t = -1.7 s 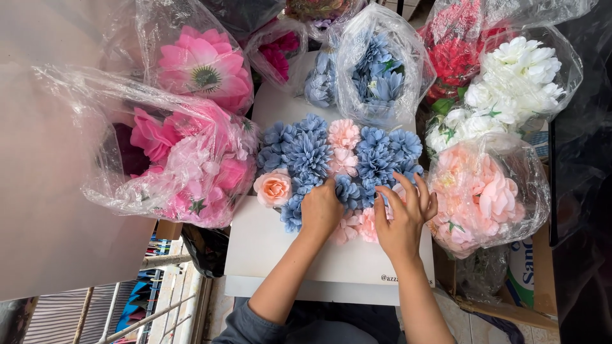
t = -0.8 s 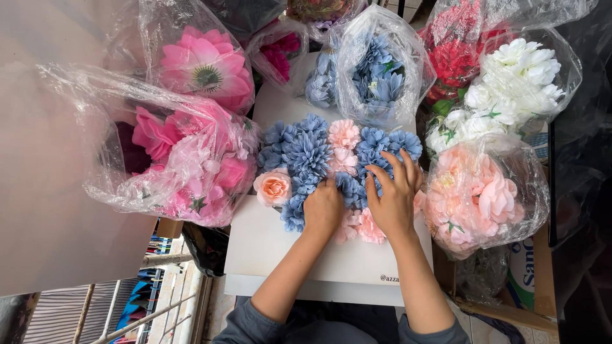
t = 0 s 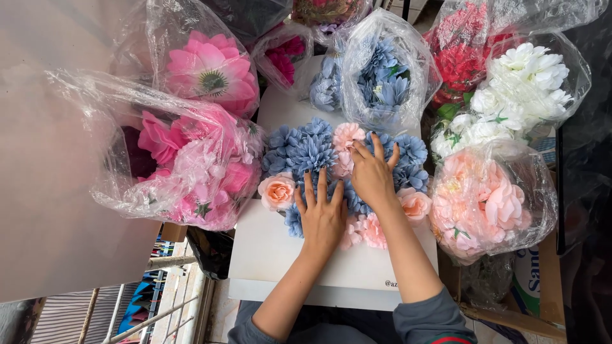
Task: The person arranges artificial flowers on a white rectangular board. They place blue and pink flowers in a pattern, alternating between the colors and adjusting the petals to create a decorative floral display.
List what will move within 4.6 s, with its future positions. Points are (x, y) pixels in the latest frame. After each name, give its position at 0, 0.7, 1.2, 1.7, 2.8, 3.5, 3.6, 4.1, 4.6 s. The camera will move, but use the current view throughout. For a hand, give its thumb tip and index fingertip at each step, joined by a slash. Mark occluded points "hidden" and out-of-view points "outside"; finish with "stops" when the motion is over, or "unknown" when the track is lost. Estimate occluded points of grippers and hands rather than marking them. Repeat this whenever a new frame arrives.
light pink carnation: (348, 137) (313, 202) (279, 217) (274, 225) (271, 223) (303, 190) (315, 189) stops
blue flower: (306, 195) (306, 195) (306, 195) (306, 195) (306, 195) (334, 186) (350, 178) (344, 183) (306, 208)
left hand: (342, 202)/(339, 185) (324, 217)/(319, 210) (278, 215)/(278, 205) (273, 224)/(274, 219) (271, 222)/(272, 218) (293, 192)/(291, 203) (304, 190)/(304, 193) (301, 188)/(304, 185) (308, 213)/(306, 214)
right hand: (359, 165)/(352, 153) (330, 237)/(322, 228) (313, 240)/(310, 230) (313, 206)/(308, 190) (316, 209)/(308, 196) (352, 204)/(344, 185) (359, 202)/(359, 181) (357, 204)/(354, 185) (326, 220)/(311, 215)

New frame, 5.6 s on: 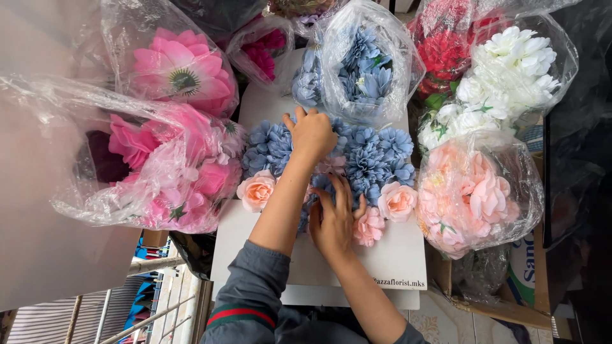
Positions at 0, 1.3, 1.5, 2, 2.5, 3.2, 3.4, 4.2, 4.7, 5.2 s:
pale pink ruffled flower: (334, 164) (337, 164) (335, 160) (290, 161) (314, 196) (324, 200) (311, 206) stops
blue flower: (323, 185) (323, 185) (323, 185) (319, 198) (355, 199) (359, 193) (351, 183) (326, 160) (323, 165) (319, 164)
left hand: (324, 136)/(323, 129) (329, 163)/(327, 159) (327, 156)/(323, 157) (284, 157)/(270, 149) (307, 195)/(304, 175) (322, 202)/(314, 190) (287, 217)/(287, 215) (278, 221)/(279, 221) stops
right hand: (316, 205)/(315, 195) (317, 207)/(328, 183) (317, 205)/(328, 184) (324, 198)/(326, 185) (366, 203)/(377, 198) (372, 199)/(384, 197) (358, 192)/(369, 176) (334, 165)/(329, 149) (328, 164)/(328, 153) (307, 185)/(311, 173)

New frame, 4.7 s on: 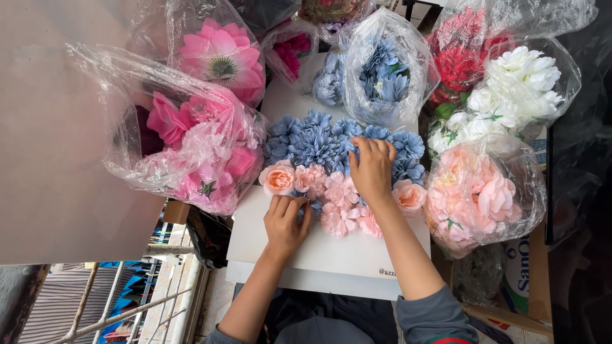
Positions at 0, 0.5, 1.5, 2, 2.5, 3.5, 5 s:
blue flower: (308, 207) (308, 207) (308, 207) (308, 207) (308, 207) (317, 211) (297, 218)
left hand: (304, 201)/(306, 202) (304, 201)/(306, 202) (304, 200)/(306, 201) (304, 200)/(306, 201) (305, 200)/(306, 201) (300, 198)/(304, 196) (285, 221)/(288, 211)
right hand: (351, 155)/(353, 144) (330, 173)/(333, 162) (356, 162)/(349, 156) (350, 166)/(343, 164) (325, 180)/(345, 159) (332, 236)/(335, 213) (339, 234)/(340, 223)

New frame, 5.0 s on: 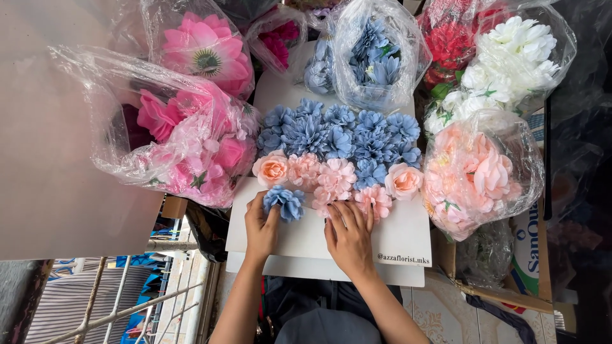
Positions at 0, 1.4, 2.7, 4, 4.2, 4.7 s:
blue flower: (284, 203) (301, 199) (257, 198) (271, 165) stops
peach rose: (271, 169) (271, 169) (271, 169) (307, 185) (303, 185) (298, 188)
left hand: (276, 208)/(279, 198) (298, 202)/(294, 192) (249, 206)/(239, 203) (261, 173)/(258, 167) (265, 171)/(262, 167) (263, 167)/(260, 163)
right hand: (329, 219)/(329, 207) (327, 220)/(326, 209) (289, 196)/(286, 185) (315, 194)/(306, 194) (311, 194)/(301, 195) (301, 200)/(292, 196)

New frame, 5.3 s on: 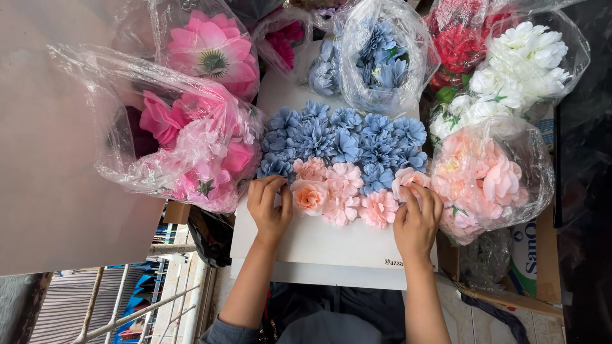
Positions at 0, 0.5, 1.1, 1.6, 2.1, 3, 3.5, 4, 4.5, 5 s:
peach rose: (410, 184) (420, 188) (437, 199) (435, 200) (415, 191) (375, 185) stops
blue flower: (377, 179) (377, 179) (386, 177) (412, 191) (418, 196) stops
left hand: (281, 183)/(287, 181) (371, 183)/(367, 172) (377, 182)/(372, 176) (396, 193)/(396, 188) (378, 222)/(380, 211) (360, 229)/(359, 226) (337, 216)/(332, 209) (337, 215)/(329, 211) (354, 217)/(350, 206) (333, 210)/(332, 209)
right hand: (408, 202)/(403, 190) (422, 202)/(417, 199) (434, 210)/(438, 213) (435, 211)/(439, 215) (415, 205)/(419, 206) (385, 205)/(378, 198) (375, 213)/(378, 196) (396, 223)/(387, 214) (382, 223)/(375, 217) (381, 220)/(373, 219)

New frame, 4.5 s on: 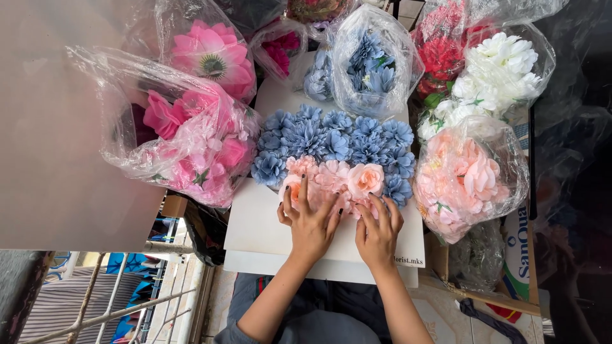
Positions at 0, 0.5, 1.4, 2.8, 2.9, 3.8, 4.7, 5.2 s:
left hand: (338, 209)/(334, 199) (319, 203)/(319, 202) (298, 166)/(295, 169) (341, 197)/(340, 198) (355, 206)/(352, 206) (313, 207)/(312, 188) (270, 180)/(275, 172) (263, 173)/(254, 167)
right hand: (365, 215)/(358, 209) (365, 213)/(357, 211) (356, 210)/(354, 204) (375, 209)/(364, 210) (378, 208)/(369, 208) (370, 209)/(361, 201) (361, 208)/(365, 194) (363, 206)/(363, 195)

